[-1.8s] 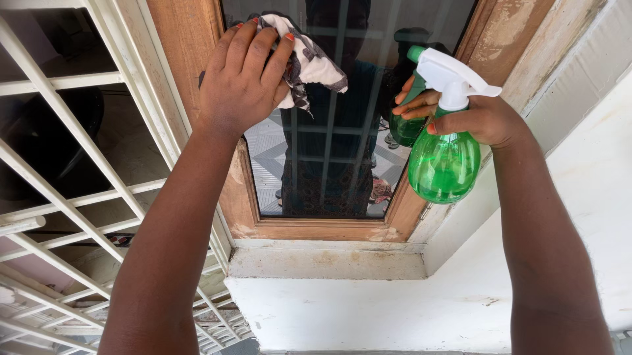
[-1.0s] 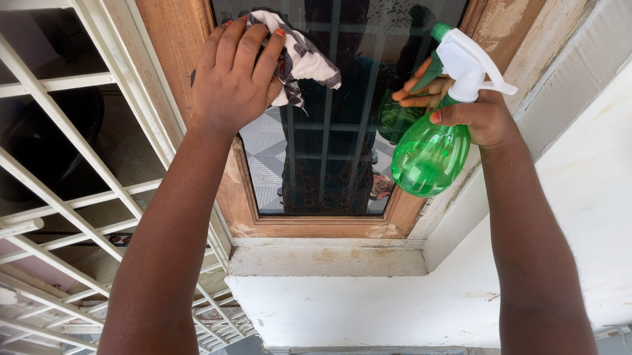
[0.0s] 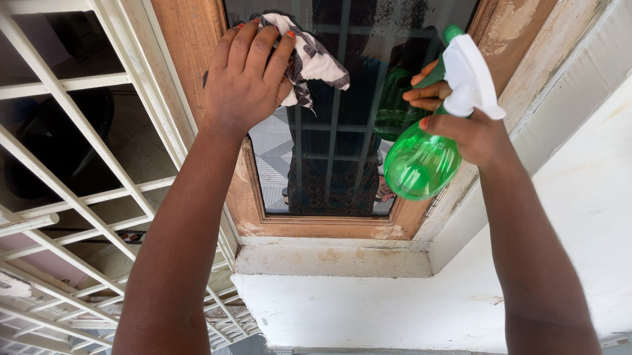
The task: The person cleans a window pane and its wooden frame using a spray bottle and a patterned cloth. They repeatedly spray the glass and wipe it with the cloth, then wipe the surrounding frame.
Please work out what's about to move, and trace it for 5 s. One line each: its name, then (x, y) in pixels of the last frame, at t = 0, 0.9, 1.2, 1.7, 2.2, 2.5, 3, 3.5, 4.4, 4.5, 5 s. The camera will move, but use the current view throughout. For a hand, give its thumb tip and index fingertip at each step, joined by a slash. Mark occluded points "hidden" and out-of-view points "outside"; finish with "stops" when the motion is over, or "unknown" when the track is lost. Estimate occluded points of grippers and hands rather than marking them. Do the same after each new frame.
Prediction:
green spray bottle with white trigger head: (434, 143) (424, 163) (448, 157) (457, 155) (462, 157) (471, 159) (453, 157) (443, 158) stops
zebra-patterned cloth: (292, 60) (289, 62) (302, 79) (373, 61) outside (382, 156) (404, 64) outside (447, 7) (431, 36) outside
left hand: (283, 70)/(283, 35) (282, 67)/(281, 35) (309, 90)/(310, 55) (392, 80)/(426, 53) outside (395, 182)/(399, 164) (419, 83)/(448, 60) outside (460, 26)/outside (438, 56)/(463, 23) outside
right hand: (431, 126)/(423, 75) (422, 156)/(441, 91) (447, 155)/(460, 66) (458, 155)/(455, 97) (461, 155)/(463, 81) (474, 158)/(461, 98) (454, 158)/(453, 86) (448, 157)/(444, 95) (442, 157)/(454, 86) (441, 157)/(443, 97) (445, 158)/(454, 85)

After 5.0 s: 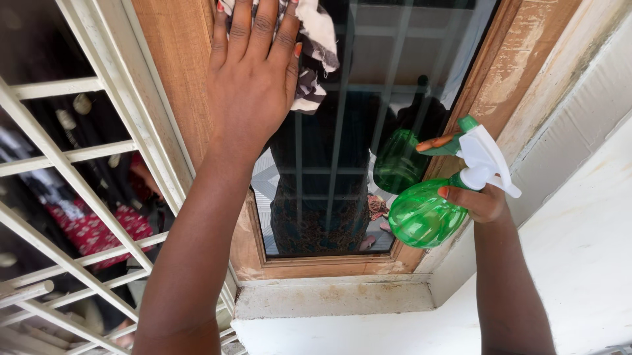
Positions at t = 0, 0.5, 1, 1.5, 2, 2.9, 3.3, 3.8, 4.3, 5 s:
green spray bottle with white trigger head: (441, 196) (437, 197) (439, 197) (440, 196) (446, 195) (436, 256) (423, 292) (418, 331) (431, 283) (445, 273)
zebra-patterned cloth: (293, 44) (299, 181) (292, 101) (351, 105) (413, 109) (298, 83) (300, 116) (302, 178) (351, 227) (400, 145)
left hand: (297, 49)/(296, 5) (306, 187)/(293, 163) (300, 114)/(282, 94) unknown
right hand: (445, 196)/(450, 128) (441, 195)/(450, 126) (438, 195)/(446, 128) (443, 195)/(453, 130) (449, 193)/(449, 137) (430, 245)/(441, 184) (414, 282)/(420, 221) (407, 316)/(411, 265) (430, 273)/(433, 227) (446, 266)/(457, 210)

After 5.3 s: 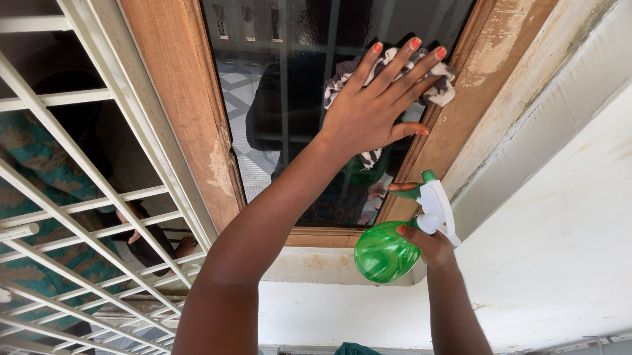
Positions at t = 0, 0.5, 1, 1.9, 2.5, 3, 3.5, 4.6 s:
green spray bottle with white trigger head: (400, 237) (386, 220) (378, 216) (380, 216) (379, 218) (384, 220) (390, 226) (383, 263)
zebra-patterned cloth: (387, 94) (377, 33) (276, 45) (273, 151) (309, 134) (308, 191) (394, 39) (338, 222)
left hand: (431, 133)/(434, 67) (448, 5)/outside (296, 37)/outside (302, 163)/(263, 128) (337, 174)/(339, 125) (323, 203)/(331, 177) (427, 62)/outside (336, 241)/(346, 224)
right hand: (400, 229)/(413, 177) (387, 216)/(393, 166) (379, 209)/(394, 158) (382, 213)/(392, 161) (381, 218)/(387, 166) (385, 218)/(394, 163) (390, 225)/(397, 172) (385, 258)/(396, 209)

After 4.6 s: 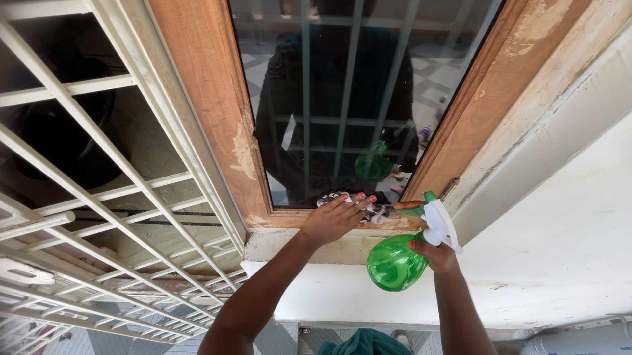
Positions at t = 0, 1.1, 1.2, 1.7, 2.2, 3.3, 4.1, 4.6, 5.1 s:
green spray bottle with white trigger head: (408, 248) (376, 236) (378, 236) (387, 245) (401, 250) (422, 254) (377, 264) (361, 281) (404, 276)
zebra-patterned cloth: (355, 207) (289, 91) (291, 87) (298, 197) (343, 212) (348, 115) (294, 190) (334, 246) (333, 252)
left hand: (354, 226)/(365, 208) (322, 113)/(283, 68) (325, 109)/(286, 61) (319, 214)/(300, 186) (384, 223)/(370, 199) (387, 111)/(393, 76) (290, 198)/(300, 179) (313, 248)/(334, 216) (287, 220)/(289, 191)
right hand: (409, 244)/(421, 192) (377, 231)/(381, 185) (378, 230)/(382, 185) (390, 239)/(399, 189) (403, 246)/(409, 198) (424, 251)/(433, 198) (377, 261)/(375, 210) (366, 272)/(363, 237) (414, 261)/(407, 235)

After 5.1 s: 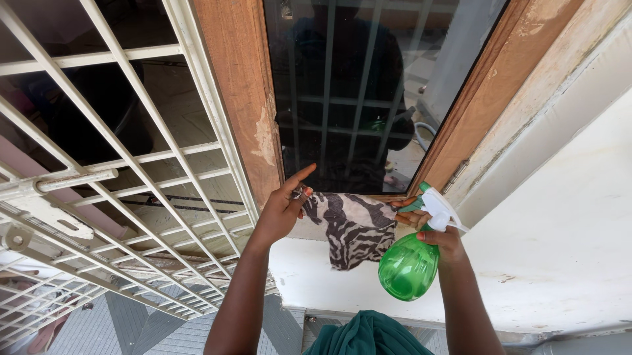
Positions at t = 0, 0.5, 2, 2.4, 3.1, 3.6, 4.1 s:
green spray bottle with white trigger head: (415, 252) (421, 252) (434, 277) (436, 267) (431, 281) (413, 278) (432, 252)
zebra-patterned cloth: (351, 225) (360, 226) (363, 243) (362, 232) (339, 221) (354, 220) (363, 206)
left hand: (312, 191)/(314, 166) (327, 253)/(354, 236) (328, 216)/(334, 220) (323, 205)/(318, 190) (330, 207)/(331, 181) (341, 186)/(345, 159) (331, 197)/(329, 161)
right hand: (424, 238)/(419, 215) (434, 228)/(419, 205) (446, 268)/(425, 223) (452, 256)/(432, 217) (450, 267)/(428, 210) (435, 268)/(410, 220) (445, 249)/(435, 196)

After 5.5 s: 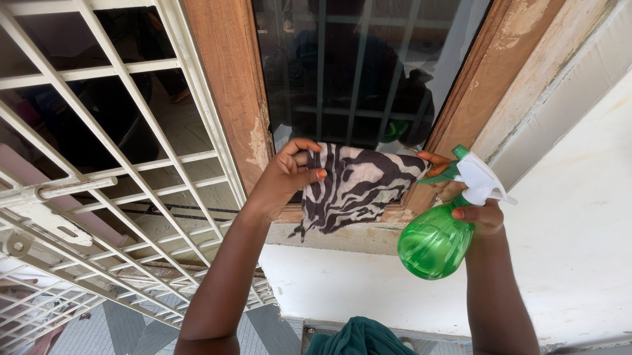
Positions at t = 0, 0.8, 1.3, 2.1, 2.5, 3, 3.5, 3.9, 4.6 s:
green spray bottle with white trigger head: (443, 225) (452, 260) (421, 280) (427, 262) (426, 258) (420, 244) (418, 232) (422, 208) (473, 101)
zebra-patterned cloth: (357, 187) (344, 240) (364, 259) (335, 236) (321, 207) (345, 119) (340, 96) (335, 53) outside
left hand: (320, 167)/(316, 143) (336, 223)/(339, 221) (358, 252)/(365, 250) (344, 225)/(344, 208) (309, 185)/(299, 162) (327, 119)/(276, 82) (375, 114)/(356, 74) (365, 54)/(334, 7) (473, 4)/outside
right hand: (455, 213)/(446, 158) (458, 248)/(431, 207) (414, 274)/(384, 231) (424, 246)/(399, 201) (427, 242)/(407, 192) (424, 233)/(415, 174) (420, 221)/(418, 166) (422, 200)/(423, 150) (477, 87)/(476, 34)

